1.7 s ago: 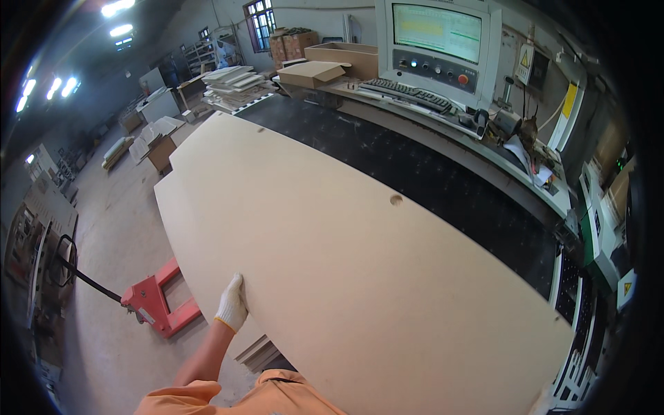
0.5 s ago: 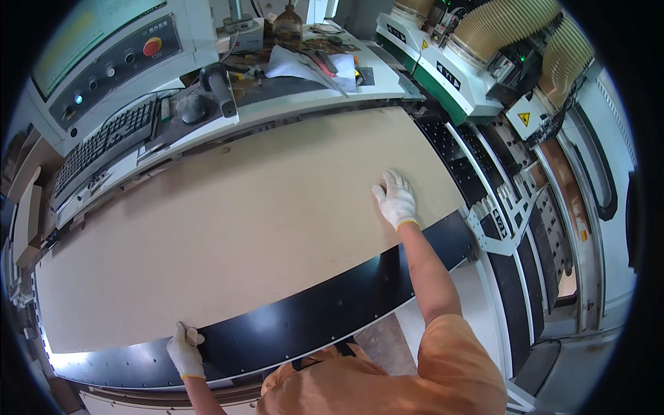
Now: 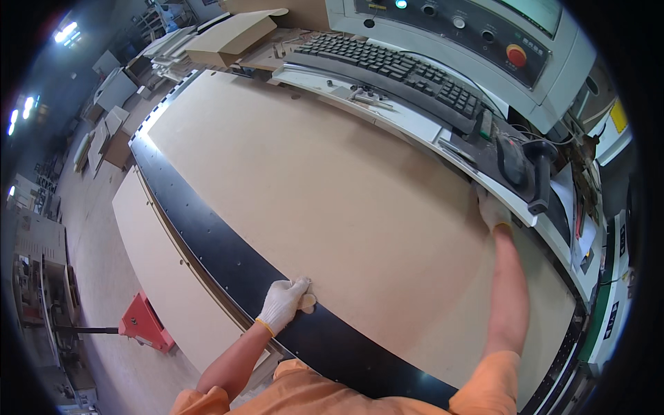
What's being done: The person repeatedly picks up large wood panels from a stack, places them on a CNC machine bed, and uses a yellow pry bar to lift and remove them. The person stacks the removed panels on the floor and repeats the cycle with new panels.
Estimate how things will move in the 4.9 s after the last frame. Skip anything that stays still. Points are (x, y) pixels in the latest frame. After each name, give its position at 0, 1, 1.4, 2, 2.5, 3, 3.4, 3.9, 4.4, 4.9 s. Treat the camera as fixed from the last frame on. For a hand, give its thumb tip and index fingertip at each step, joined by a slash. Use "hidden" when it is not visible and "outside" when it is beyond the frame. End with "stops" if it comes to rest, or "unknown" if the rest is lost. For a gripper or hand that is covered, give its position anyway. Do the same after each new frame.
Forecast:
large beige wood panel: (358, 213) (465, 280) (434, 266) (420, 263) (413, 258) (372, 242) stops
yellow air blow gun: hidden hidden hidden hidden hidden hidden (404, 405) (309, 392) (302, 392) (427, 400)
left hand: (307, 279)/(310, 298) (322, 284)/(323, 303) (332, 290)/(334, 307) (334, 286)/(338, 297) (349, 320)/(338, 325) (341, 323)/(335, 329) (318, 335)/(317, 345) (264, 356)/(270, 356) (253, 330)/(253, 340) (297, 292)/(286, 311)
right hand: (481, 191)/(483, 179) (417, 369)/(451, 344) (420, 366)/(455, 347) (432, 369)/(457, 361) (411, 391)/(414, 387) (439, 404)/(442, 402) outside/(394, 405) (313, 410)/(320, 403) (302, 411)/(308, 404) (407, 407)/(412, 401)

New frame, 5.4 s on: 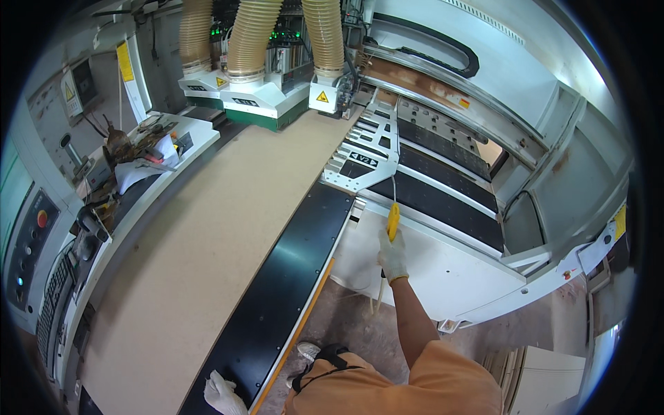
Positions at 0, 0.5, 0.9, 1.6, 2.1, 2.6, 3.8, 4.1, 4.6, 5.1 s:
large beige wood panel: (207, 239) (207, 239) (152, 326) (159, 308) (307, 127) stops
yellow air blow gun: (393, 222) (433, 239) (289, 321) (261, 384) (264, 384) (260, 393) (268, 394) (266, 390) (269, 392) (269, 396)
left hand: (212, 373)/(228, 385) outside outside outside outside outside (187, 409)/outside (190, 401)/(200, 411) stops
right hand: (382, 231)/(384, 229) (420, 237)/(416, 241) (300, 323)/(302, 334) (274, 388)/(276, 392) (271, 384)/(276, 391) (273, 393)/(282, 398) (283, 396)/(281, 398) (284, 396)/(276, 395) stops

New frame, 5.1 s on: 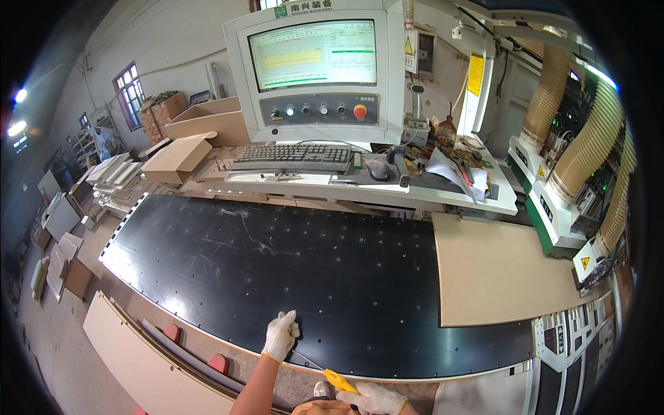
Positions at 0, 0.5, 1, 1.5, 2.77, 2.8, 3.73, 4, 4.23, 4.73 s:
yellow air blow gun: (339, 382) (341, 379) (345, 373) (344, 369) (326, 349) (327, 351) (514, 355) (527, 406) (524, 363) (509, 332)
left hand: (292, 310)/(291, 323) (293, 311)/(292, 323) (302, 314)/(299, 328) (300, 315)/(296, 329) (280, 298)/(276, 311) (277, 296)/(273, 309) (399, 322)/(386, 333) stops
right hand: (343, 397)/(337, 386) (344, 394)/(338, 380) (345, 389)/(343, 384) (345, 386)/(345, 386) (331, 363)/(332, 369) (331, 363)/(333, 369) (509, 352)/(498, 359) (529, 396)/(518, 395) (519, 359)/(510, 362) (502, 334)/(503, 343)

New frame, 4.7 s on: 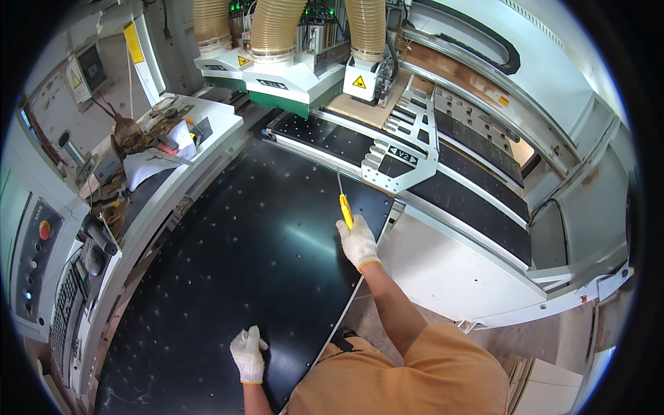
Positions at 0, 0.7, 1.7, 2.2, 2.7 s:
yellow air blow gun: (345, 212) (346, 209) (359, 186) (370, 128) (371, 110)
right hand: (341, 222)/(353, 222) (341, 220)/(355, 217) (353, 192)/(364, 197) (367, 136)/(377, 140) (368, 117)/(378, 119)

